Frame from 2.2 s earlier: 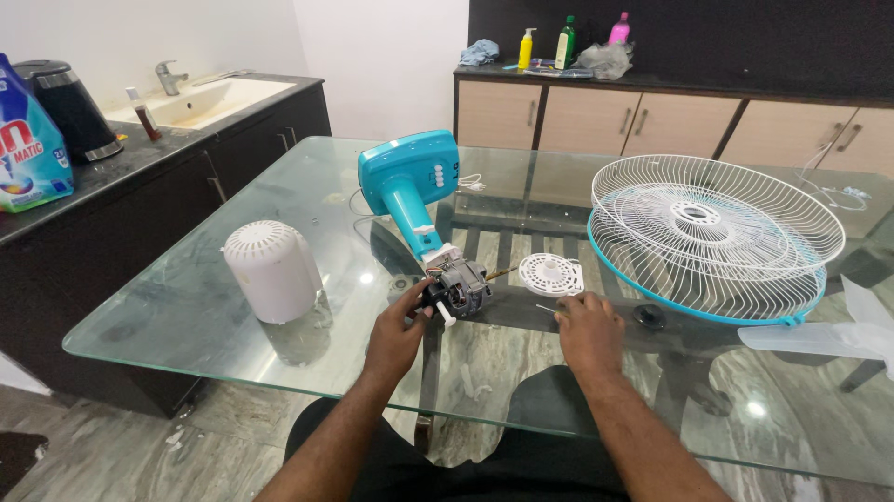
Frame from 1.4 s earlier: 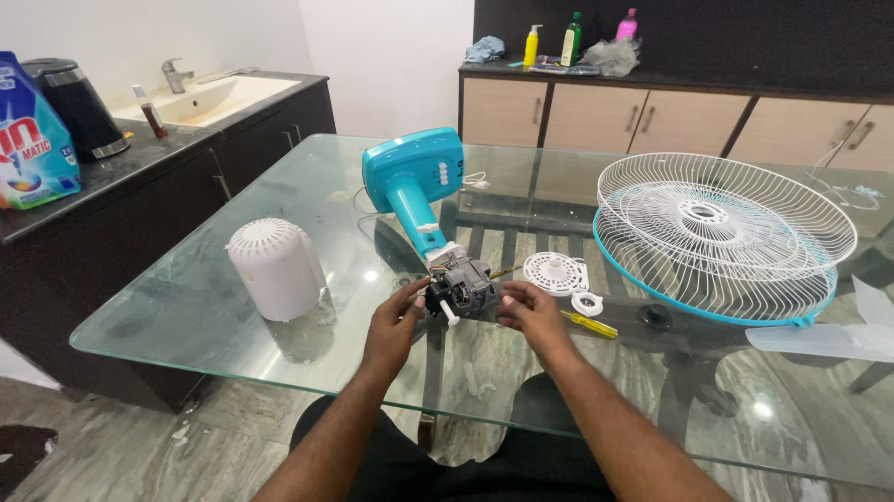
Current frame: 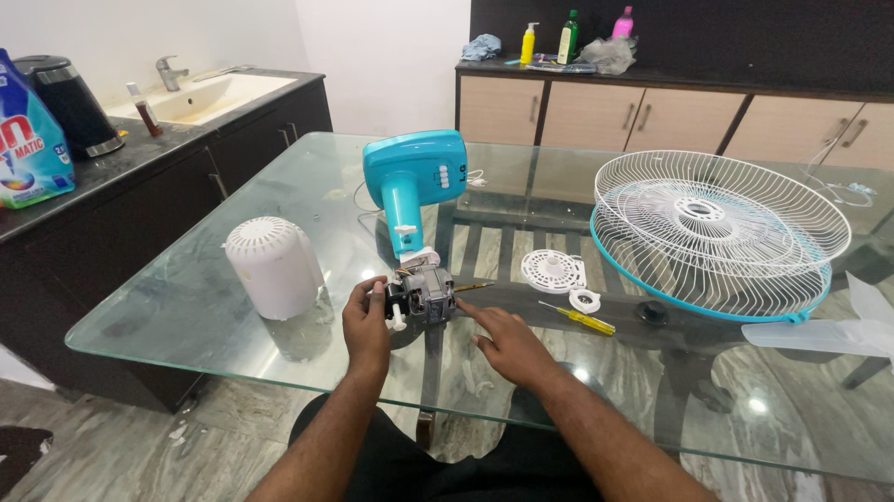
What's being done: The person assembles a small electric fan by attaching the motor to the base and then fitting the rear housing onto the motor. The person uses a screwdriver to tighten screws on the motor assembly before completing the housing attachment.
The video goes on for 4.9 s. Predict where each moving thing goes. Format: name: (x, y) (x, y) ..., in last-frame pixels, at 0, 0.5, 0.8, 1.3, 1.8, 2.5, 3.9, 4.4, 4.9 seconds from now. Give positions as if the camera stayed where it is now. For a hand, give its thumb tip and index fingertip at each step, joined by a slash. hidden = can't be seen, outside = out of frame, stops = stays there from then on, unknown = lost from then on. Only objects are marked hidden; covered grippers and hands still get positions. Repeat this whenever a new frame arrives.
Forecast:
right hand: (474, 340)/(460, 299) (491, 306)/(492, 278) (485, 293)/(487, 277) (492, 285)/(490, 280) (491, 273)/(495, 292) (493, 276)/(492, 291) (495, 281)/(493, 286) (492, 279)/(493, 293) (480, 296)/(480, 281)

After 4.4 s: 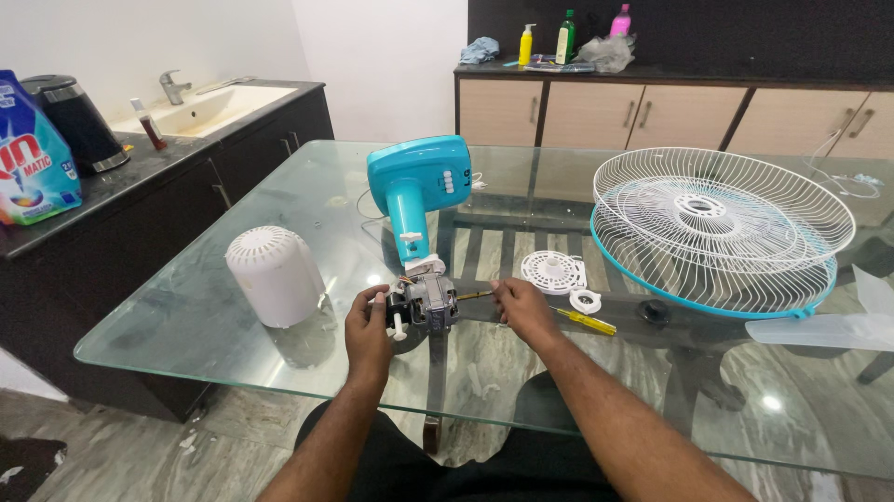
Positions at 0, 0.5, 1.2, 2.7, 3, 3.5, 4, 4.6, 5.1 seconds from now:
left hand: (379, 296)/(390, 290) (377, 297)/(388, 290) (377, 299)/(385, 289) (379, 297)/(380, 290) (395, 299)/(386, 287) (377, 302)/(370, 288) (304, 284)/(285, 260) (292, 282)/(249, 239) (271, 307)/(207, 294)
right hand: (492, 284)/(494, 298) (480, 301)/(479, 286) (490, 299)/(495, 290) (494, 304)/(495, 286) (478, 316)/(477, 289) stops

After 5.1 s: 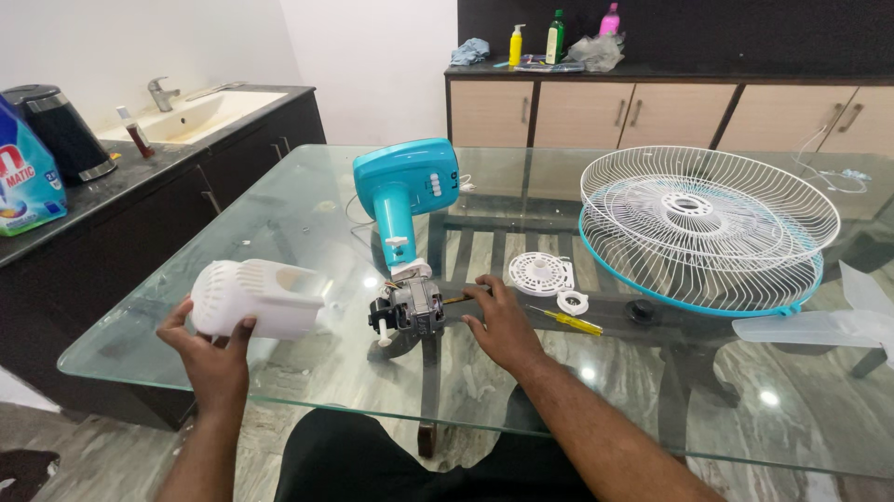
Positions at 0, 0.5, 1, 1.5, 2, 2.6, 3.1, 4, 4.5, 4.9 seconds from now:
white rear motor housing: (258, 298) (273, 314) (291, 307) (306, 307) (309, 316) (331, 317) (332, 320) (349, 319) (335, 328) (334, 322)
left hand: (254, 317)/(188, 305) (264, 334)/(210, 301) (258, 317)/(237, 313) (305, 351)/(254, 290) (269, 309)/(273, 311) (294, 315)/(294, 318) (293, 314)/(300, 319) (312, 318)/(304, 312) (295, 315)/(298, 320) (292, 311)/(294, 315)

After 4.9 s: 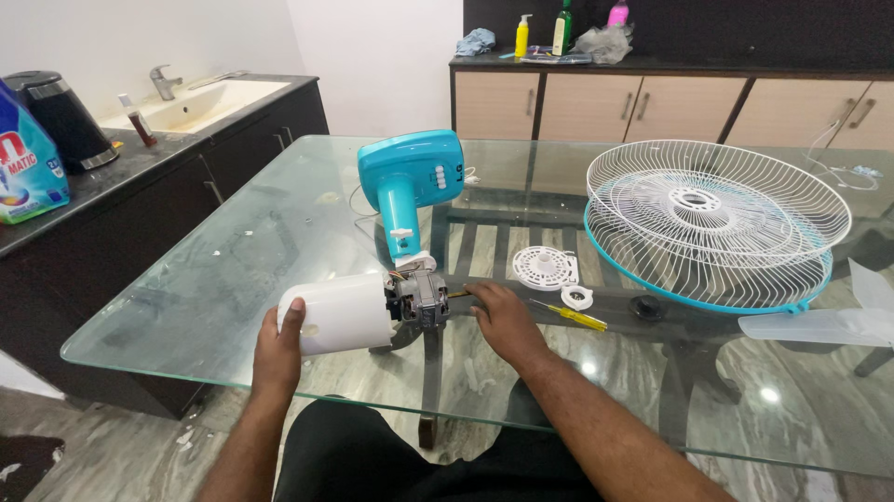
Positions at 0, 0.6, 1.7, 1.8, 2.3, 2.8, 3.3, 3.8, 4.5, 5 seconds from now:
white rear motor housing: (337, 314) (344, 308) (359, 304) (359, 305) (359, 306) (356, 308) (359, 306) (355, 305) (341, 307) (339, 306)
left hand: (295, 302)/(297, 307) (301, 297)/(311, 298) (320, 299)/(316, 290) (321, 300)/(319, 290) (322, 302)/(316, 293) (321, 306)/(314, 294) (323, 305)/(314, 290) (323, 308)/(307, 291) (299, 312)/(325, 293) (296, 311)/(320, 294)
right hand: (472, 310)/(467, 286) (471, 309)/(468, 287) (452, 301)/(451, 298) (452, 301)/(451, 299) (451, 299)/(449, 301) (453, 296)/(450, 299) (447, 298)/(446, 299) (448, 294)/(444, 297) (426, 319)/(426, 312) (410, 296)/(422, 308)

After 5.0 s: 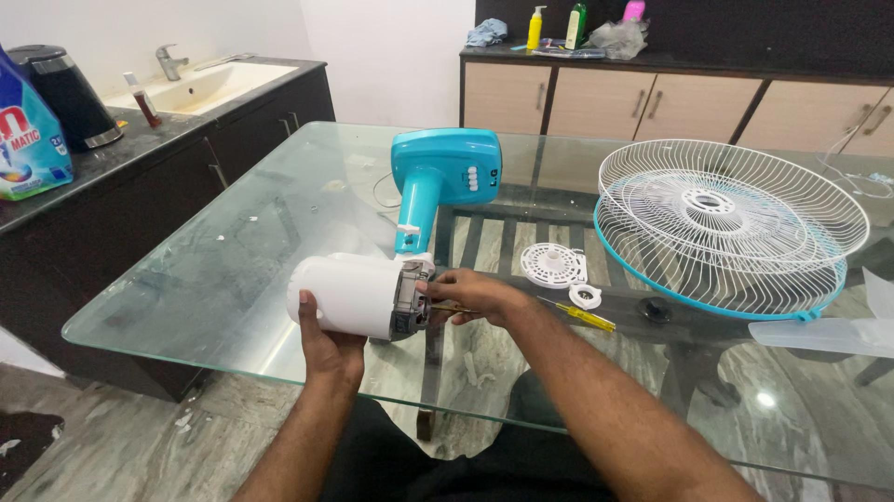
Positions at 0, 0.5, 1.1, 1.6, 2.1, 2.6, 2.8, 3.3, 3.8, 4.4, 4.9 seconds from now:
white rear motor housing: (345, 294) (344, 294) (336, 291) (331, 286) (349, 290) (373, 290) stops
left hand: (302, 297)/(325, 281) (299, 298)/(326, 280) (289, 301)/(319, 278) (282, 293)/(312, 269) (301, 300)/(331, 276) (325, 301)/(336, 280) (307, 303)/(350, 280) (307, 305)/(331, 286) (316, 299)/(327, 282) (359, 313)/(321, 268) (358, 320)/(344, 268)
right hand: (418, 287)/(429, 300) (406, 297)/(425, 302) (403, 289)/(422, 302) (400, 292)/(419, 304) (404, 291)/(423, 304) (417, 303)/(417, 292) (422, 306)/(420, 290) (415, 297)/(419, 286) stops

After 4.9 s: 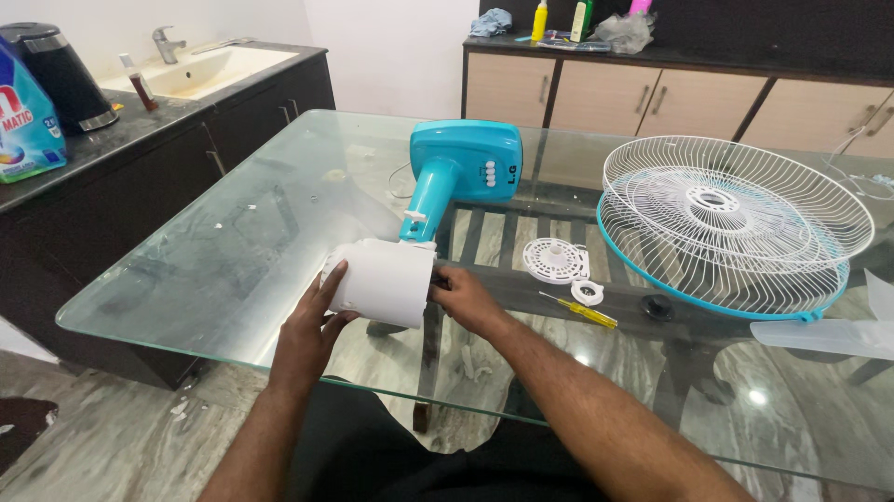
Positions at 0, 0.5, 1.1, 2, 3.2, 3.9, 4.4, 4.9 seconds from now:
teal fan base with motor: (427, 205) (419, 205) (416, 209) (422, 213) (415, 213) (415, 209) (417, 176) (427, 176)
white rear motor housing: (379, 282) (381, 286) (377, 293) (377, 295) (363, 294) (353, 290) (337, 243) (324, 196)
left hand: (357, 313)/(343, 260) (359, 322)/(340, 258) (376, 335)/(335, 261) (370, 327)/(332, 264) (324, 303)/(320, 307) (308, 292)/(311, 305) (286, 228)/(283, 249) (256, 127)/(241, 167)
right hand: (422, 288)/(420, 283) (412, 292)/(412, 290) (413, 299)/(417, 288) (416, 307)/(421, 289) (412, 327)/(412, 310) (422, 313)/(419, 301) (455, 277)/(452, 265) (493, 232)/(537, 193)

